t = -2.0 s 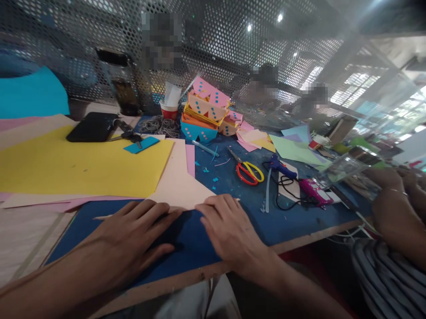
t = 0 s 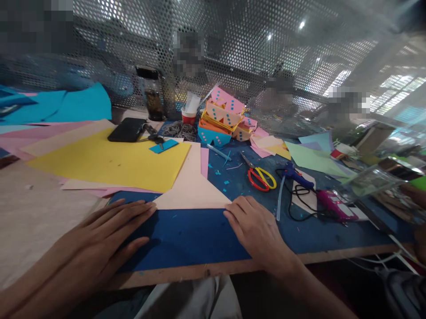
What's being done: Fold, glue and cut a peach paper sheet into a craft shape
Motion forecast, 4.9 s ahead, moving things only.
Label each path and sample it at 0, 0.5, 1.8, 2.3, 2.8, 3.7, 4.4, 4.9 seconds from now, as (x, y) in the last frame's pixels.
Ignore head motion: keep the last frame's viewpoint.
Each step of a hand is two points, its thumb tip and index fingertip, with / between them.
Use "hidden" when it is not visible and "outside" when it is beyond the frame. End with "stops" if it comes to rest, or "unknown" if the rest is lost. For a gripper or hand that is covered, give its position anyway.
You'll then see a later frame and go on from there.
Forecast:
peach triangular paper sheet: (193, 194) (196, 193) (196, 196) (196, 196) (196, 196) (195, 198) (196, 201) (196, 202)
left hand: (146, 238)/(157, 210) (179, 207)/(182, 209) (182, 204)/(182, 207) (179, 208)/(188, 210) (185, 220)/(193, 209) (184, 211)/(189, 210) (183, 216)/(187, 216) (184, 215)/(186, 217)
right hand: (229, 213)/(227, 212) (227, 207)/(228, 209) (222, 207)/(223, 209) (222, 206)/(224, 207) (221, 210)/(221, 210) (214, 214)/(212, 210) (214, 216)/(214, 216) (214, 217)/(214, 216)

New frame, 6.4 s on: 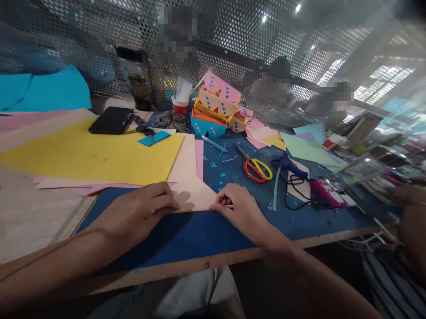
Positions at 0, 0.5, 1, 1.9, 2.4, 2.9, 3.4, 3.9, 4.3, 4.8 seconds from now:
left hand: (171, 205)/(177, 210) (162, 213)/(185, 210) (183, 230)/(188, 218) (173, 236)/(189, 215) (169, 246)/(183, 218) (140, 252)/(151, 217) (133, 247)/(140, 217) (132, 236)/(143, 216) (138, 237)/(144, 215) (137, 240)/(142, 216)
right hand: (211, 207)/(218, 206) (211, 206)/(216, 206) (204, 220)/(201, 211) (214, 241)/(211, 215) (230, 232)/(226, 214) (232, 231)/(226, 215) stops

